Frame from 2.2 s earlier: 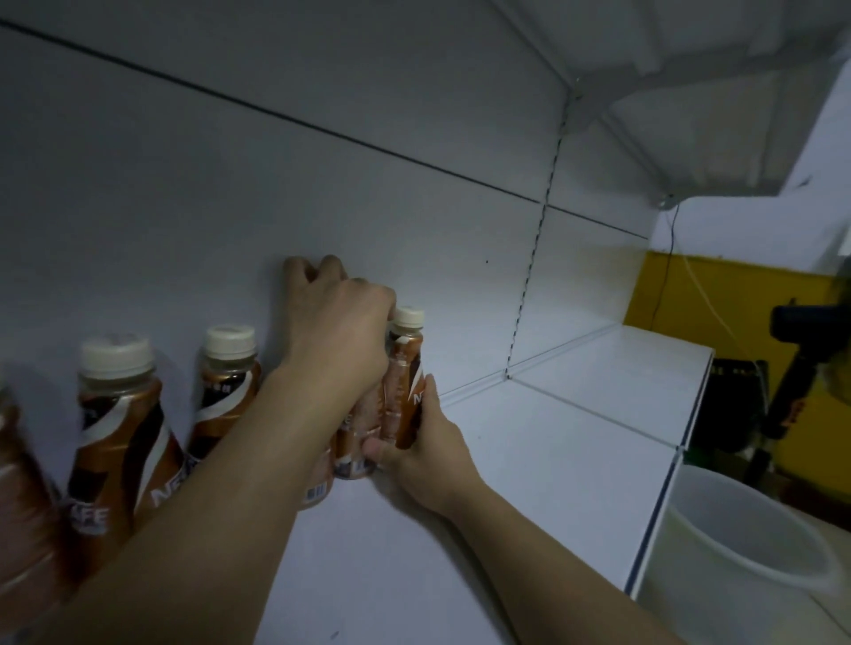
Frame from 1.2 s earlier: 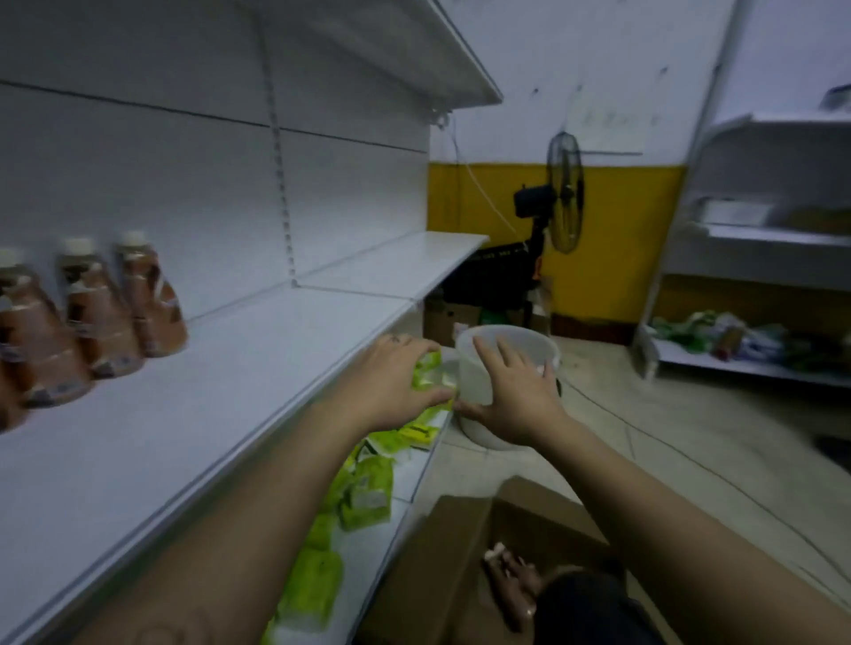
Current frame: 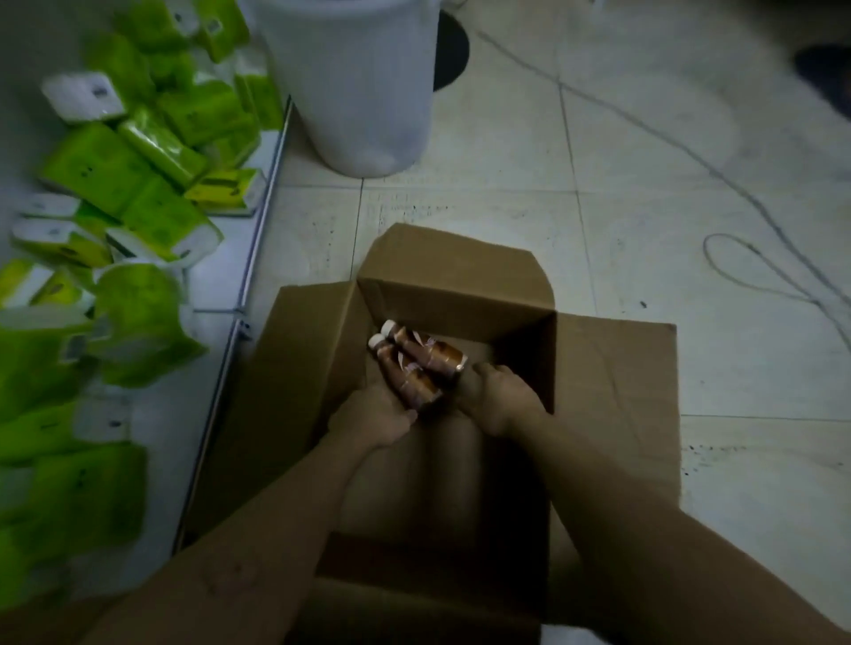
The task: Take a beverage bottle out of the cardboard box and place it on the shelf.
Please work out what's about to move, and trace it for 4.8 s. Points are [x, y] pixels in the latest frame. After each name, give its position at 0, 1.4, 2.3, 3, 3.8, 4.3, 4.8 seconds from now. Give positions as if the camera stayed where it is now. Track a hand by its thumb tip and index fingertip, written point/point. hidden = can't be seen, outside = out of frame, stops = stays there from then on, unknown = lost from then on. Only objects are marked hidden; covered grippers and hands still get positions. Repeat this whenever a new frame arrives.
brown Nescafe bottle with white cap: [404, 374] [427, 395] hidden hidden hidden hidden hidden
brown Nescafe bottle with white cap: [428, 351] [457, 408] hidden hidden hidden hidden hidden
left hand: [420, 407]/[399, 395] [437, 426]/[415, 391] unknown
right hand: [454, 399]/[473, 370] [444, 443]/[452, 432] unknown

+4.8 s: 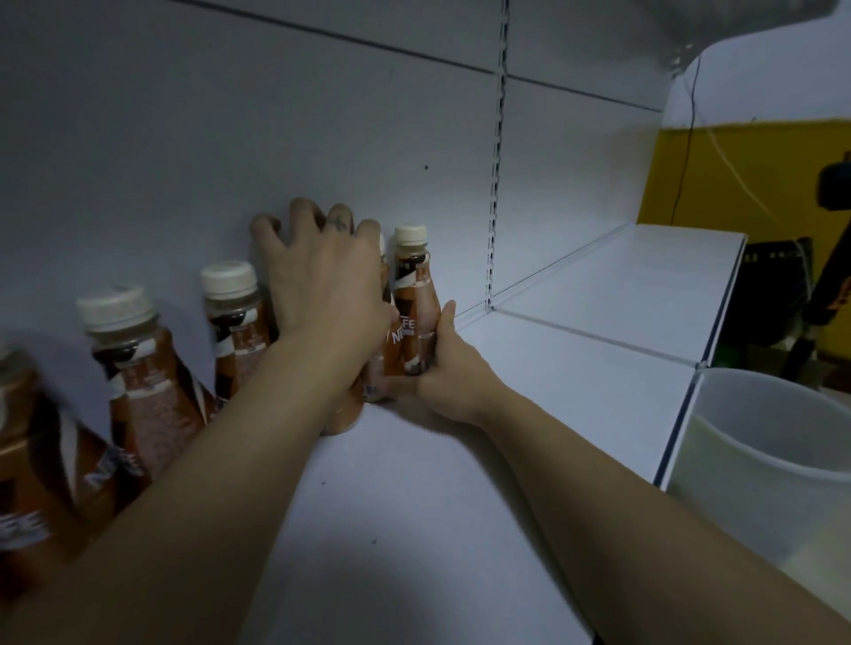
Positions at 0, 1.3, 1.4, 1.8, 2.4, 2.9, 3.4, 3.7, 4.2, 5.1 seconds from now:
brown Nescafe bottle with white cap: [380, 339] [380, 309] stops
left hand: [390, 298]/[364, 227] [507, 444]/[440, 298] [384, 529]/[314, 308] unknown
right hand: [370, 385]/[452, 294] [567, 434]/[634, 129] [528, 597]/[591, 170] unknown

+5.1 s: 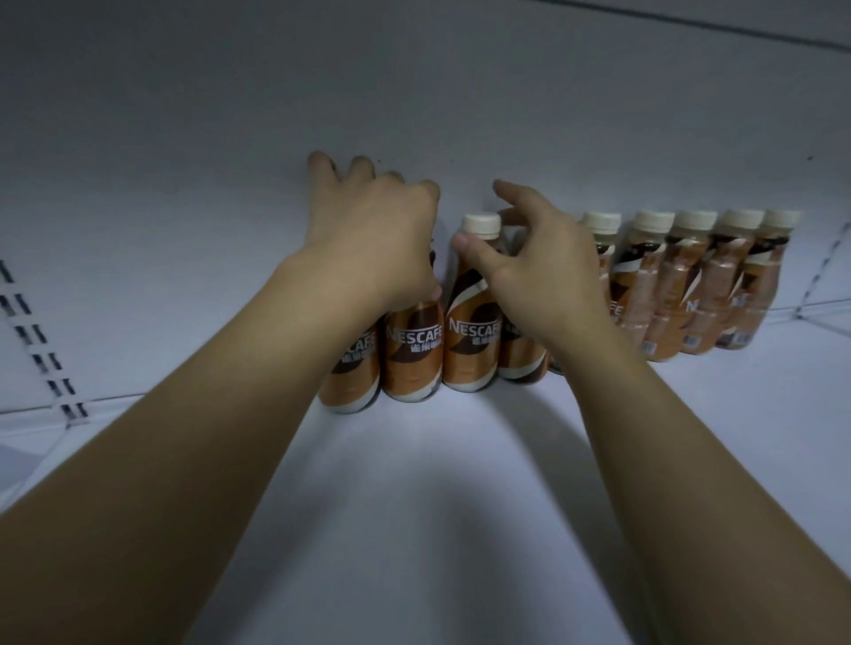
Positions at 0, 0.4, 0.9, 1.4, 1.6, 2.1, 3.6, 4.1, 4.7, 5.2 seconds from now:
brown Nescafe bottle with white cap: [414, 339] [417, 279] stops
brown Nescafe bottle with white cap: [473, 313] [472, 324] [487, 270] stops
brown Nescafe bottle with white cap: [521, 352] [527, 311] [527, 322] [529, 322] [529, 323] [529, 325] [531, 345] stops
brown Nescafe bottle with white cap: [601, 259] [601, 259] [588, 301] [590, 305] [589, 302] [593, 303] [593, 318] [589, 321] [588, 317] [602, 335]
brown Nescafe bottle with white cap: [638, 282] [638, 282] [638, 282] [638, 282] [638, 282] [638, 282] [647, 297] [643, 299] [643, 300] [651, 317]
brown Nescafe bottle with white cap: [675, 287] [675, 287] [675, 287] [675, 287] [675, 287] [675, 287] [675, 287] [675, 287] [675, 287] [712, 279]
left hand: [438, 278]/[417, 213] [517, 238]/[524, 158] [558, 248]/[564, 206] [588, 246]/[546, 216] [587, 242]/[541, 217] [566, 268]/[550, 220] [619, 266]/[621, 214] [615, 256]/[618, 210] [618, 259]/[620, 208] [669, 249]/[670, 200]
right hand: [458, 228]/[499, 172] [545, 198]/[572, 189] [600, 182]/[623, 184] [582, 220]/[605, 201] [595, 229]/[611, 195] [577, 240]/[607, 194] [621, 247]/[660, 216] [617, 252]/[660, 208] [629, 253]/[661, 208] [701, 218]/[734, 206]

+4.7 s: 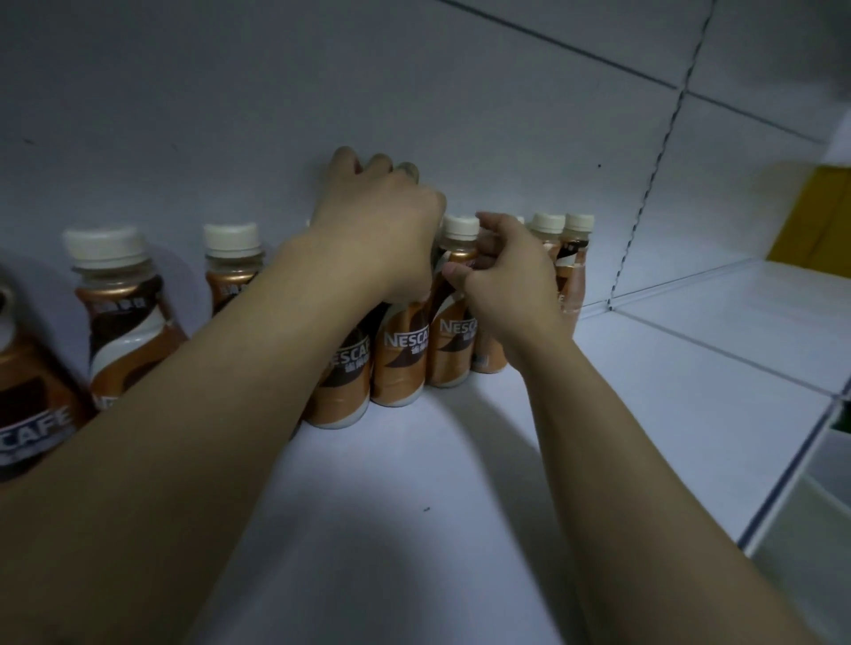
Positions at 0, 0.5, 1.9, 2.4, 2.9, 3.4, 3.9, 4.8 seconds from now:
brown Nescafe bottle with white cap: [400, 340] [415, 361] stops
brown Nescafe bottle with white cap: [453, 317] [466, 337] stops
brown Nescafe bottle with white cap: [489, 352] [497, 302] [509, 300] [506, 317] [498, 319] [497, 321] [495, 335] [495, 335]
brown Nescafe bottle with white cap: [547, 246] [547, 246] [560, 284] [547, 293] stops
left hand: [430, 270]/[429, 212] [477, 257]/[475, 204] [512, 257]/[507, 177] [548, 255]/[520, 215] [513, 249]/[522, 205] [529, 250]/[524, 200] [547, 267]/[563, 202] [539, 272]/[538, 230]
right hand: [443, 263]/[471, 212] [507, 223]/[538, 210] [551, 235]/[567, 208] [525, 245]/[545, 226] [535, 280]/[551, 236] [528, 272]/[549, 239] [602, 225]/[617, 217] [578, 272]/[561, 263]

